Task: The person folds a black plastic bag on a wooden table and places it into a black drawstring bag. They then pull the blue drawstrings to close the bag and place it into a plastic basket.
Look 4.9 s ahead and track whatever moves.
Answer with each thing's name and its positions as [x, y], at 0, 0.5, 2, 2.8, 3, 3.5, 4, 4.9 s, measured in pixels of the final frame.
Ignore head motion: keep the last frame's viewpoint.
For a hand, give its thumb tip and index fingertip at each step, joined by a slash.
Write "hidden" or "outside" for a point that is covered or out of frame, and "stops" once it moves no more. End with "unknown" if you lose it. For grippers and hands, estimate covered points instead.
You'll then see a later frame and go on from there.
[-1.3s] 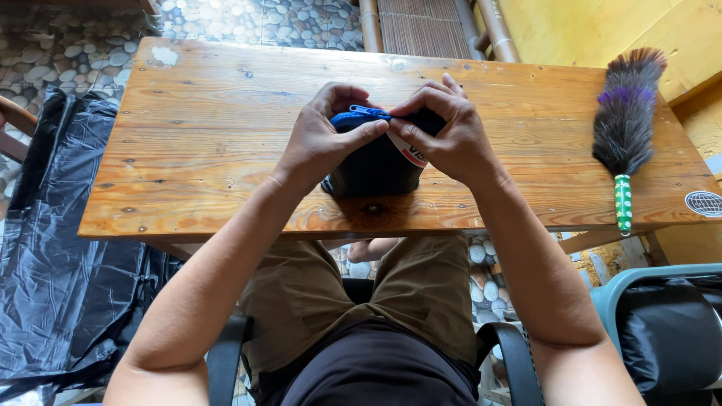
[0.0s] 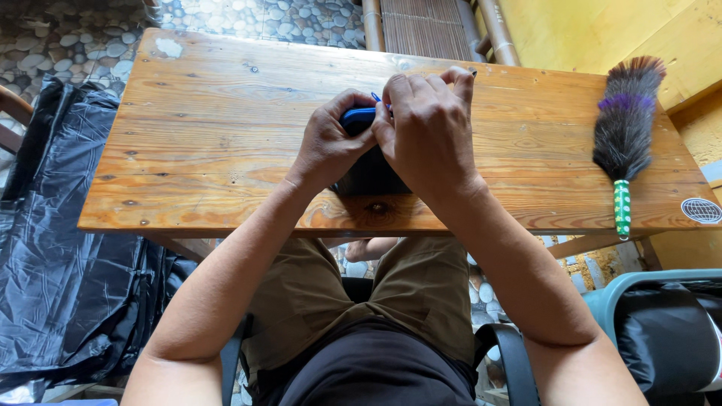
black pouch with blue zipper: [375, 156] [373, 155] [382, 151] [388, 148] [387, 146] [408, 118] [409, 136] [641, 231]
left hand: [385, 124]/[377, 111] [380, 117]/[378, 117] [393, 135]/[389, 108] [389, 120]/[378, 111] [384, 119]/[374, 109] [376, 128]/[362, 118] [406, 119]/[386, 99] [598, 214]/[569, 205]
right hand: [382, 103]/[391, 104] [372, 107]/[381, 102] [397, 102]/[402, 110] [467, 94]/[471, 98] [486, 93]/[489, 97] [436, 99]/[459, 102] [418, 123]/[430, 102] [672, 195]/[687, 179]

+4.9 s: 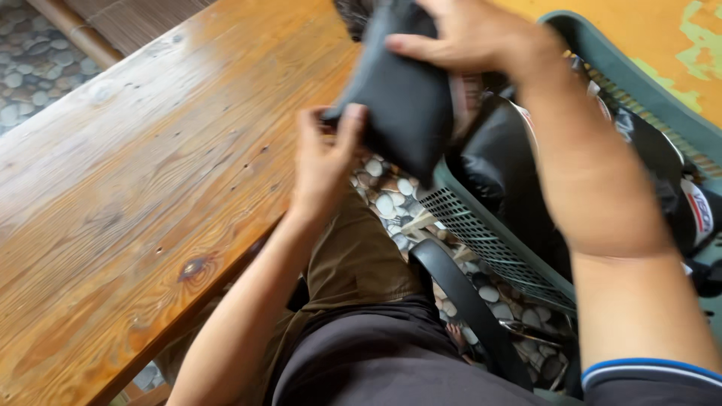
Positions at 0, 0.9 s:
black pouch with blue zipper: [400, 96] [584, 102]
left hand: [356, 114]/[338, 118] [436, 192]/[439, 163]
right hand: [391, 49]/[399, 18] [581, 55]/[592, 39]

